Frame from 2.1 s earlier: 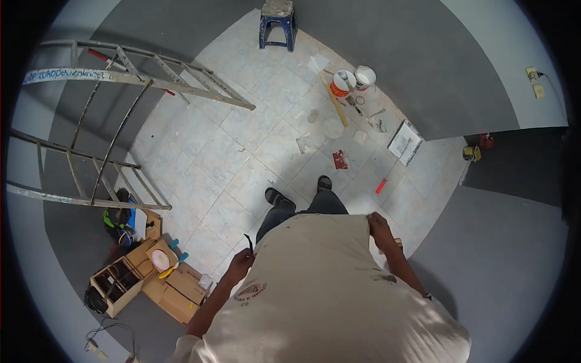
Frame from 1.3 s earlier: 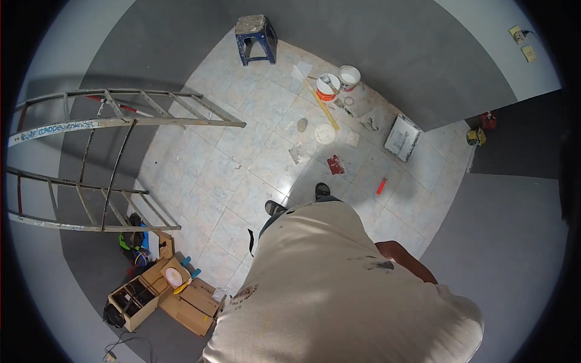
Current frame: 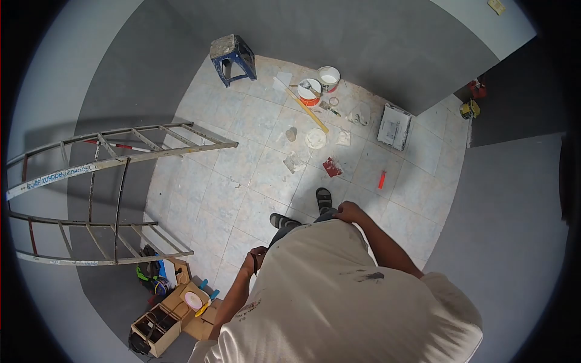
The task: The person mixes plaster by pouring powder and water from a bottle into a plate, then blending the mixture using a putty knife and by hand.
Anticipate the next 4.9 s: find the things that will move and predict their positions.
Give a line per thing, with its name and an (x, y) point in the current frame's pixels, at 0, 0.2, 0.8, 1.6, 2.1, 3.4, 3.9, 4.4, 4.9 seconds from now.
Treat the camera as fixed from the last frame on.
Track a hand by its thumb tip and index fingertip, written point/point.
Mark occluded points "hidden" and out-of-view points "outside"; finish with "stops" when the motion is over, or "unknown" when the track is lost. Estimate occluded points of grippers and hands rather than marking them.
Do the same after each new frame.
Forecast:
flat metal scraper blade: (293, 162) (293, 162) (293, 162) (293, 162) (293, 162) (292, 160) (301, 146) stops
left hand: (268, 251)/(269, 251) (275, 251)/(280, 259) (297, 244)/(291, 250) (319, 234)/(316, 235) (331, 206)/(328, 205) (296, 165)/(286, 167) (301, 149)/(297, 146) (308, 145)/(305, 142) (304, 147)/(297, 144)
right hand: (331, 217)/(340, 216) (342, 218)/(347, 216) (345, 216)/(351, 220) (360, 192)/(364, 196) (386, 132)/(389, 136) (329, 154)/(332, 150) (320, 147)/(323, 143) (313, 140)/(315, 137) (314, 139)/(315, 137)

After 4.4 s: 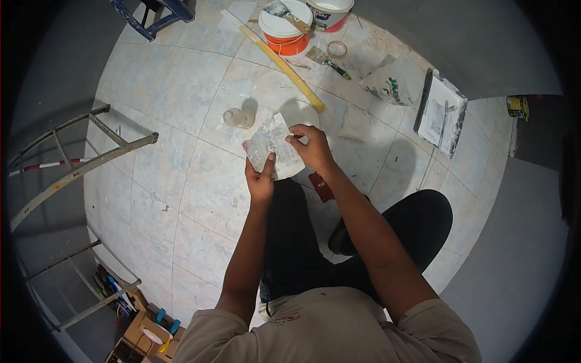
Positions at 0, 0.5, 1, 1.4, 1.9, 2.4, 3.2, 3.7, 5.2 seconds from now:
flat metal scraper blade: (272, 148) (266, 148) (279, 157) (279, 155) (280, 156) (281, 155) (284, 156) (280, 158) (276, 155)
plastic bag of plaster powder: (389, 83) (389, 83) (389, 83) (389, 83) (389, 83) (389, 83) (384, 84) (347, 115) (352, 110)
putty knife with wooden handle: (286, 15) (286, 15) (286, 15) (286, 15) (286, 15) (286, 15) (286, 15) (286, 15) (299, 19)
left hand: (272, 156)/(264, 145) (264, 156)/(249, 146) (273, 164)/(263, 154) (276, 161)/(263, 152) (276, 163)/(267, 154) (276, 162)/(266, 152) (281, 163)/(272, 153) (279, 163)/(271, 156) (273, 163)/(265, 157)
right hand: (287, 138)/(291, 131) (291, 128)/(294, 125) (298, 129)/(297, 126) (305, 131)/(308, 126) (307, 132)/(308, 129) (328, 119)/(325, 117) (397, 83)/(400, 83) (352, 116)/(354, 114) (309, 28)/(309, 33)

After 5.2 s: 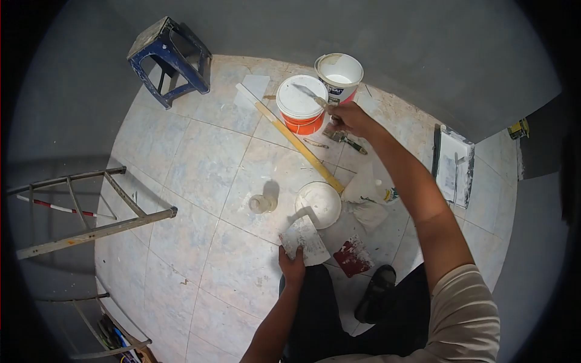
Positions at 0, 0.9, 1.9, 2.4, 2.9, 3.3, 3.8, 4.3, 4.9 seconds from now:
flat metal scraper blade: (304, 241) (260, 248) stops
plastic bag of plaster powder: (372, 188) (372, 188) (368, 183) (370, 186) (374, 187) (382, 185) (384, 186) (381, 187) (378, 181)
putty knife with wooden handle: (317, 99) (420, 168) (390, 182) (380, 186) (390, 188) (401, 186) (403, 186) (395, 186) (391, 190)
left hand: (300, 247)/(291, 241) (261, 252)/(256, 250) (372, 205)/(360, 177) (377, 206)/(361, 173) (379, 205)/(368, 171) (381, 205)/(370, 171) (387, 207)/(377, 172) (392, 204)/(371, 169) (390, 202)/(366, 170)
right hand: (328, 109)/(328, 114) (431, 189)/(431, 179) (384, 188)/(384, 185) (382, 190)/(381, 188) (393, 196)/(390, 188) (407, 195)/(406, 185) (408, 195)/(406, 185) (402, 194)/(399, 183) (396, 199)/(394, 188)

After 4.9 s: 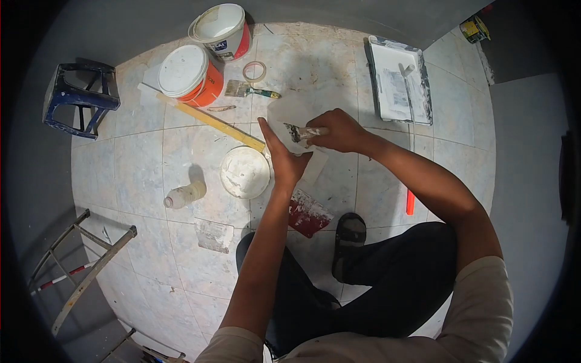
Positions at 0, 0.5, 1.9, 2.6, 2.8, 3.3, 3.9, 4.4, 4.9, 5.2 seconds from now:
putty knife with wooden handle: (303, 133) (316, 124) (265, 176) (257, 165) (256, 164) (255, 167) (251, 168) (251, 168) (251, 170) (248, 173)
left hand: (312, 147)/(263, 120) (309, 150)/(268, 118) (254, 216)/(218, 194) (259, 220)/(220, 192) unknown
right hand: (313, 143)/(308, 129) (330, 135)/(326, 121) (281, 189)/(281, 176) (264, 174)/(264, 163) (263, 175)/(265, 163) (265, 178)/(264, 167) (266, 178)/(260, 169) (268, 179)/(263, 170) stops

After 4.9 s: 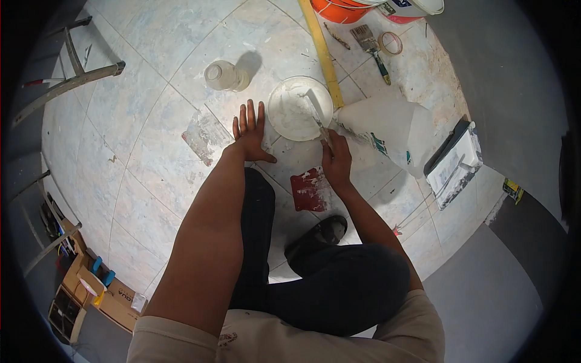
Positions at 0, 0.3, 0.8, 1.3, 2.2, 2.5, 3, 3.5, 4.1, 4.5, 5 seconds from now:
putty knife with wooden handle: (319, 118) (315, 118) (309, 125) (304, 114) (322, 119) (322, 134) (341, 136) stops
clear plastic water bottle: (226, 76) (226, 76) (226, 76) (226, 76) (226, 76) (226, 76) (252, 89) (264, 103) (270, 106) (270, 105) (269, 96)
right hand: (324, 143)/(329, 131) (323, 143)/(327, 131) (320, 150)/(322, 136) (314, 140)/(315, 126) (328, 147)/(331, 133) (329, 163)/(335, 151) (343, 163)/(352, 151) (340, 161)/(349, 148) stops

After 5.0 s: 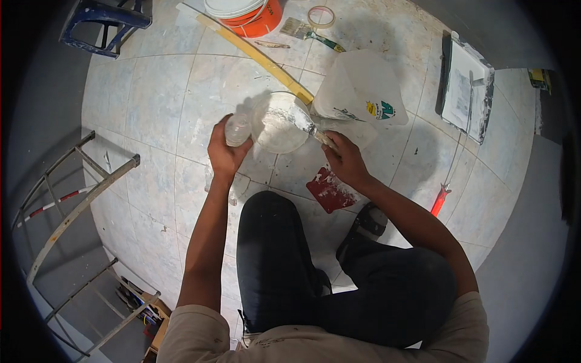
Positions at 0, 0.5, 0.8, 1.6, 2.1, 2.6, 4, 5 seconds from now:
clear plastic water bottle: (238, 130) (217, 133) (230, 129) (256, 136) (259, 137) (261, 137) (257, 138) (218, 127)
left hand: (251, 137)/(234, 115) (234, 130)/(214, 120) (241, 137)/(224, 118) (254, 151)/(247, 128) (255, 152)/(248, 130) (255, 153)/(249, 131) (252, 154)/(245, 132) (255, 155)/(238, 152)

